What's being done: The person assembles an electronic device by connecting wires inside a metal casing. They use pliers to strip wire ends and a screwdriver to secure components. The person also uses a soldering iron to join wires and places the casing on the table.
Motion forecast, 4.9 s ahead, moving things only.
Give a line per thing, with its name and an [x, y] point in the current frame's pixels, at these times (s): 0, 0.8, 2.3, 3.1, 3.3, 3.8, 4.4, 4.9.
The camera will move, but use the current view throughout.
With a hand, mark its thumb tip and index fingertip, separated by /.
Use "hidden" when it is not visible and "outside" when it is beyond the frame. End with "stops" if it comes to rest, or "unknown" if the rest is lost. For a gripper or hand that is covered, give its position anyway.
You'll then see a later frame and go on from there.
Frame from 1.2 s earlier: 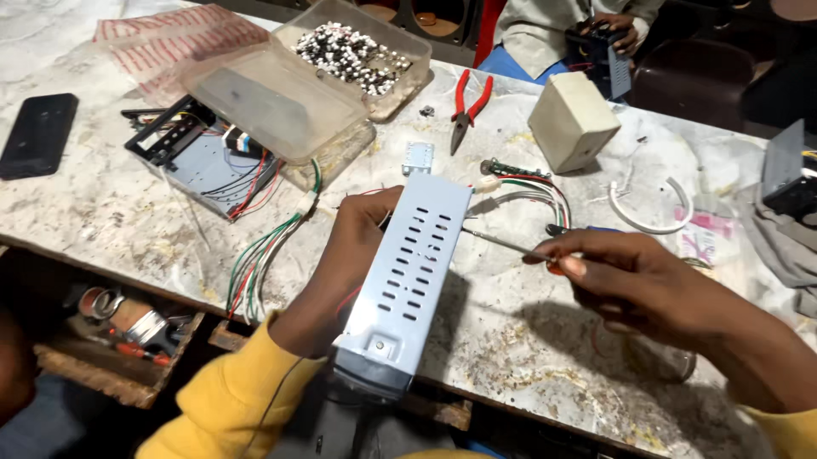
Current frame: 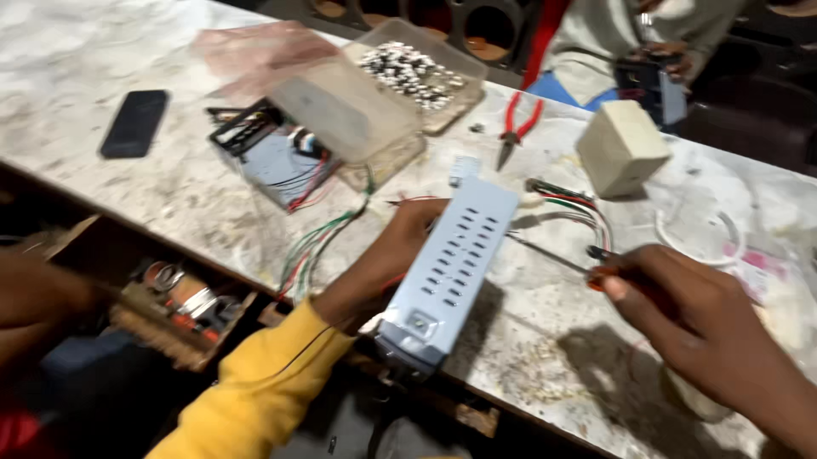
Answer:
grey vented metal casing with wiring: [449, 274] [452, 260] [439, 278] [440, 275] [433, 272] [494, 312] [501, 332] [494, 330]
orange-handled screwdriver: [597, 275] [596, 244] [587, 254] [584, 249] [578, 243] [650, 288] [621, 324] [572, 289]
left hand: [475, 242]/[487, 222] [473, 234]/[481, 193] [467, 241]/[473, 212] [462, 236]/[469, 208] [459, 237]/[468, 204] [502, 258]/[516, 232] [499, 290]/[500, 268] [500, 293]/[493, 278]
right hand: [607, 293]/[613, 274] [601, 259]/[598, 238] [593, 276]/[597, 240] [572, 261]/[590, 239] [568, 263]/[581, 241] [617, 300]/[612, 288] [600, 319]/[608, 316] [562, 296]/[575, 280]

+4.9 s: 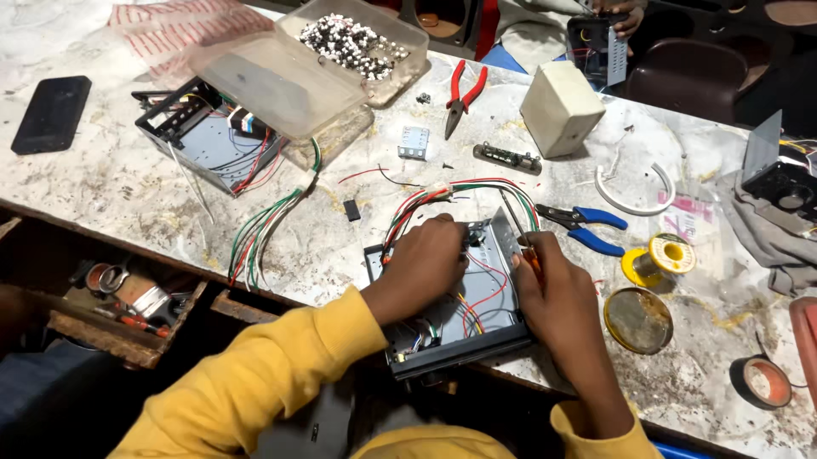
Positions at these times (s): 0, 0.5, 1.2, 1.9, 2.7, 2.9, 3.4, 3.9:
grey vented metal casing with wiring: [457, 300] [458, 300] [457, 303] [461, 306] [462, 309] [469, 304] [458, 282] [458, 282]
orange-handled screwdriver: [527, 252] [534, 255] [536, 251] [528, 246] [545, 247] [545, 247] [545, 247] hidden
blue soldering iron: [685, 454] [685, 454] [685, 454] [685, 454] outside outside outside outside
left hand: [459, 263]/[452, 249] [461, 236]/[459, 218] [453, 233]/[451, 226] [457, 239]/[481, 198] [463, 265]/[477, 247] [481, 272]/[499, 242] [644, 346]/[673, 286] [647, 371]/[676, 309]
right hand: [516, 259]/[527, 243] [519, 256]/[530, 238] [521, 254]/[529, 245] [549, 254]/[548, 242] outside outside outside outside

